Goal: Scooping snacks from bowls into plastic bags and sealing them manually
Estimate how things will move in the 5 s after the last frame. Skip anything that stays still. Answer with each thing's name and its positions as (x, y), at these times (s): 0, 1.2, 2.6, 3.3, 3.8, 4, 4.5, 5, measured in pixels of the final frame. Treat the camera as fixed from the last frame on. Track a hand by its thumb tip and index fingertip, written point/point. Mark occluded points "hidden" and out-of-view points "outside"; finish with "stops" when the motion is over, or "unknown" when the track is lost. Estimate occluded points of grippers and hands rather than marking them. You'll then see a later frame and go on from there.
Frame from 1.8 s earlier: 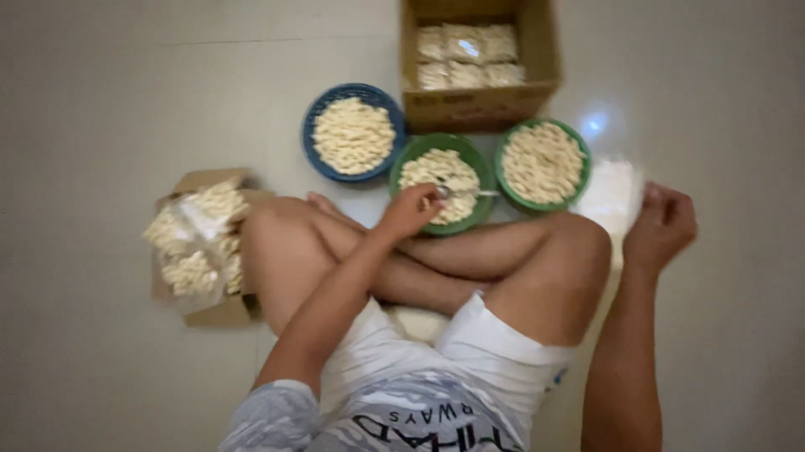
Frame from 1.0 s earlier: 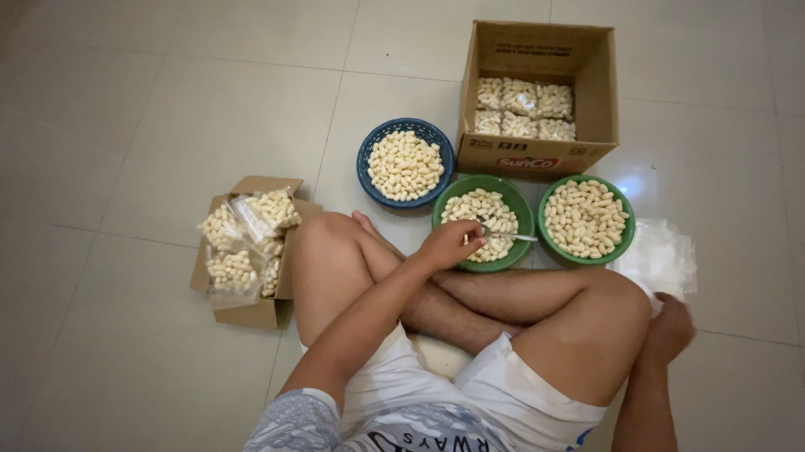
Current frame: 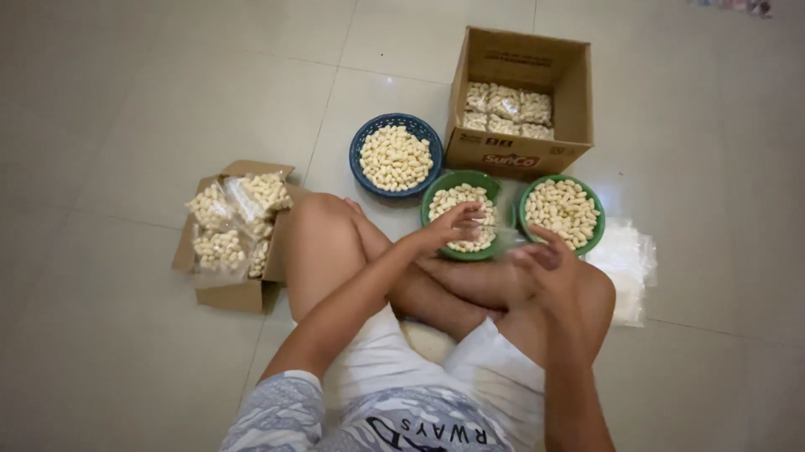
clear plastic bag: (513, 244) (461, 218) (459, 222) (453, 220) (446, 222) stops
left hand: (483, 232)/(483, 204) (413, 195)/(410, 199) (421, 204)/(417, 207) (415, 199)/(413, 201) (416, 198)/(414, 201) (416, 198)/(414, 201) (407, 192)/(415, 201) (406, 190)/(414, 197)
right hand: (516, 252)/(526, 225) (506, 239)/(509, 231) (509, 232)/(514, 227) (493, 240)/(494, 231) (480, 245)/(475, 239) (480, 241)/(479, 243) (480, 251)/(478, 224) (469, 257)/(467, 247)

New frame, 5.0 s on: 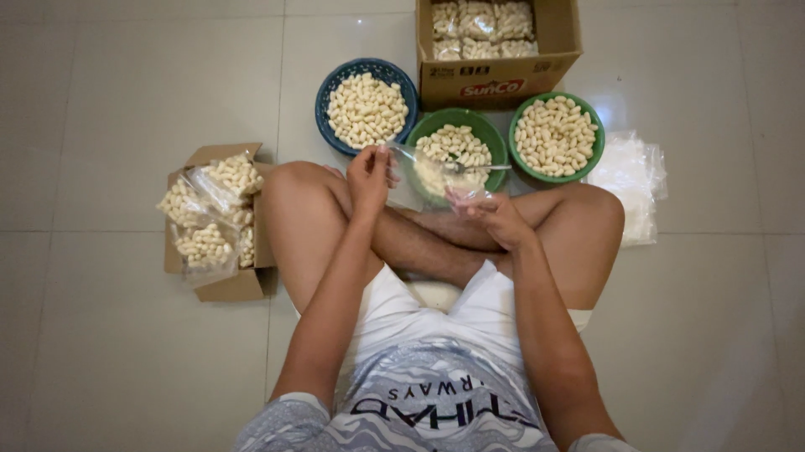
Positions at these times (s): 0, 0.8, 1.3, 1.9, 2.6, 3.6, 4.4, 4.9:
clear plastic bag: (429, 178) (442, 179) (438, 162) (430, 173) (437, 173) (444, 176) (440, 169) (439, 162)
left hand: (381, 147)/(391, 154) (459, 222)/(438, 138) (456, 190)/(432, 123) (455, 214)/(437, 128) (465, 213)/(442, 135) (469, 197)/(438, 141) (462, 183)/(433, 143) (447, 184)/(417, 139)
right hand: (459, 210)/(456, 199) (474, 206)/(473, 190) (451, 188)/(437, 120) (449, 194)/(431, 170) (457, 198)/(459, 192) (460, 226)/(429, 156) (446, 224)/(416, 177) (464, 175)/(479, 126)

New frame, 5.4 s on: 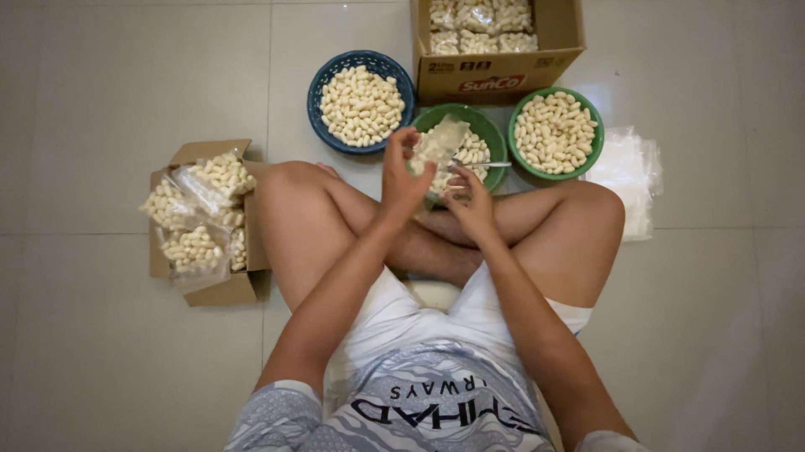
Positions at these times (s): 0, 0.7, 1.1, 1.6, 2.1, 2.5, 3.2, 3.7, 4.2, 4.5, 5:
clear plastic bag: (438, 151) (431, 164) (439, 162) (444, 153) (428, 160) (424, 166) (427, 169) (447, 193) (447, 186) (445, 178) (440, 159)
left hand: (434, 164)/(414, 130) (410, 165)/(411, 161) (419, 152)/(423, 149) (451, 185)/(429, 138) (425, 145)/(409, 125) (418, 146)/(410, 149) (434, 157)/(427, 156) (469, 171)/(459, 170) (460, 159)/(448, 162) (461, 128)/(444, 144) (452, 126)/(441, 134)
right hand: (442, 194)/(454, 165) (446, 175)/(446, 167) (459, 170)/(462, 159) (464, 166)/(468, 156) (455, 173)/(454, 166) (448, 178)/(449, 166) (444, 197)/(459, 151) (433, 231)/(438, 177) (431, 219)/(431, 182) (433, 211)/(438, 176) (438, 214)/(441, 167)

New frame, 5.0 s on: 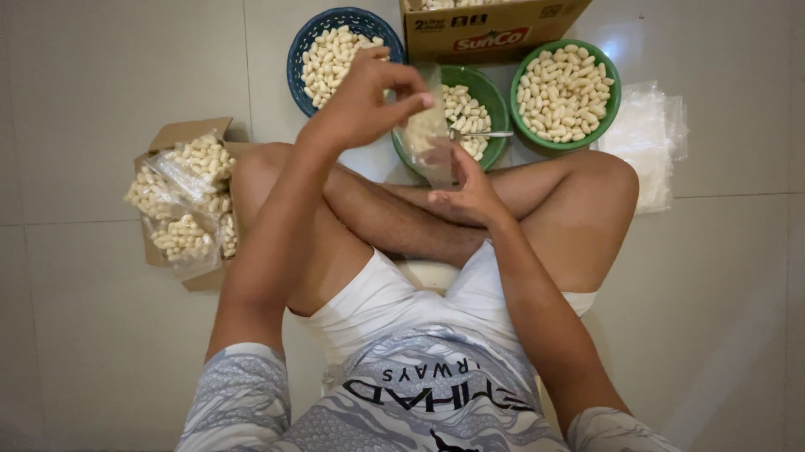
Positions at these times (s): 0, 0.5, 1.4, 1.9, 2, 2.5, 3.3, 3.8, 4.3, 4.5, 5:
clear plastic bag: (428, 136) (428, 176) (453, 150) (444, 224) (459, 217) (469, 186) (472, 176) (475, 182) (476, 189) (472, 192) (446, 166)
left hand: (435, 99)/(425, 108) (459, 145)/(446, 149) (398, 130)/(384, 100) (420, 153)/(425, 146) (414, 150)/(419, 145) (402, 143)/(412, 146) (408, 147)/(403, 137) (412, 150)/(406, 139) (453, 242)/(434, 128) (475, 241)/(464, 145) (447, 204)/(418, 123)
right hand: (430, 195)/(432, 141) (433, 215)/(423, 156) (435, 191)/(441, 156) (419, 209)/(419, 165) (424, 208)/(423, 162) (439, 199)/(442, 147) (533, 239)/(525, 124) (508, 168)/(522, 153) (502, 163)/(512, 151) (473, 166)/(477, 155) (471, 155)/(483, 144)

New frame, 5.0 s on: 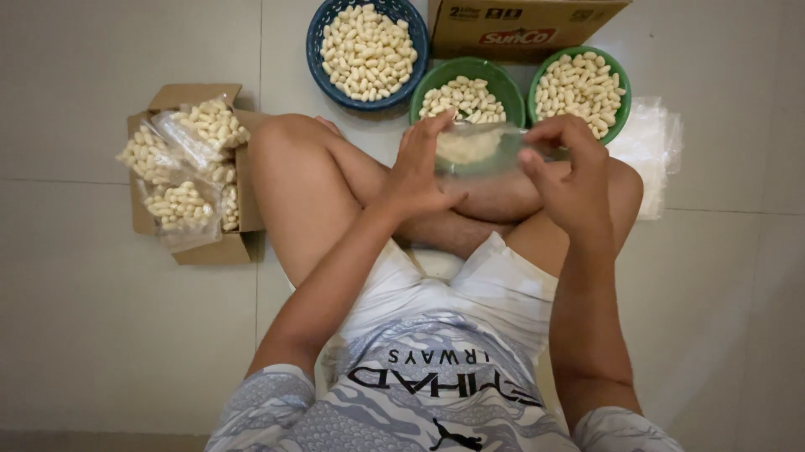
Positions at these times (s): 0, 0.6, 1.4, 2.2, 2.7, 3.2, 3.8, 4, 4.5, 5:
clear plastic bag: (481, 157) (480, 162) (474, 160) (434, 123) (444, 127) (457, 103) (460, 104) (464, 106) (466, 114) (465, 120)
metal spoon: (491, 129) (491, 129) (491, 129) (499, 112) (487, 126) (488, 128) (538, 100) (548, 82) (523, 82) (523, 82)
left hand: (469, 196)/(453, 111) (475, 207)/(461, 119) (456, 182)/(453, 141) (428, 152)/(406, 100) (432, 156)/(415, 100) (442, 132)/(432, 80) (441, 142)/(431, 86) (445, 145)/(435, 91) (450, 152)/(443, 102) (451, 154)/(442, 99)
right hand: (515, 148)/(526, 137) (497, 190)/(507, 184) (561, 119)/(557, 129) (514, 120)/(520, 125) (498, 138)/(492, 137) (501, 133)/(496, 133) (578, 107)/(565, 113) (599, 95)/(574, 92) (567, 89)/(547, 87) (554, 94)/(547, 91)

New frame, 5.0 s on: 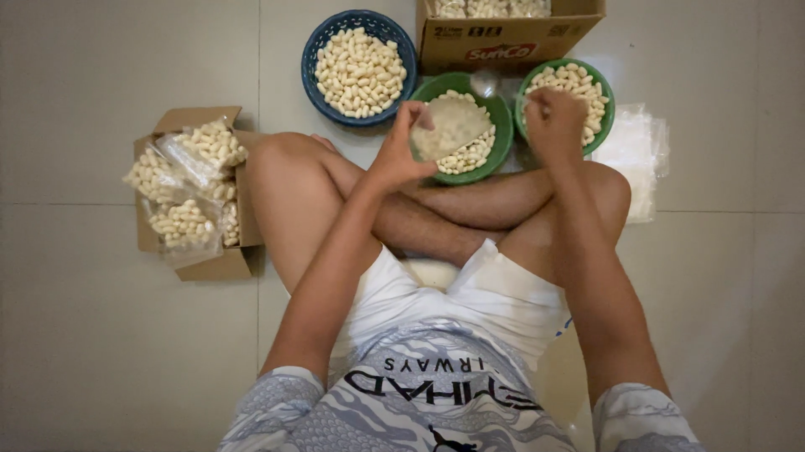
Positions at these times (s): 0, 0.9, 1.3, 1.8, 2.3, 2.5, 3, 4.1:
clear plastic bag: (448, 129) (443, 144) (443, 142) (443, 144) (443, 143) (442, 146) (443, 142) (434, 130)
metal spoon: (503, 92) (478, 133) (503, 111) (480, 124) (470, 124) (474, 122) (493, 127) (465, 131)
left hand: (437, 163)/(425, 110) (427, 180)/(432, 118) (425, 179)/(429, 117) (428, 181)/(429, 114) (429, 178)/(428, 111) (430, 178)/(429, 112) (429, 176)/(434, 115) (425, 158)/(418, 100)
right hand: (533, 101)/(527, 99) (494, 132)/(496, 134) (533, 108)/(532, 115) (513, 117)/(512, 124) (504, 124)/(501, 122) (509, 121)/(506, 119) (517, 131)/(516, 130) (484, 127)/(482, 125)

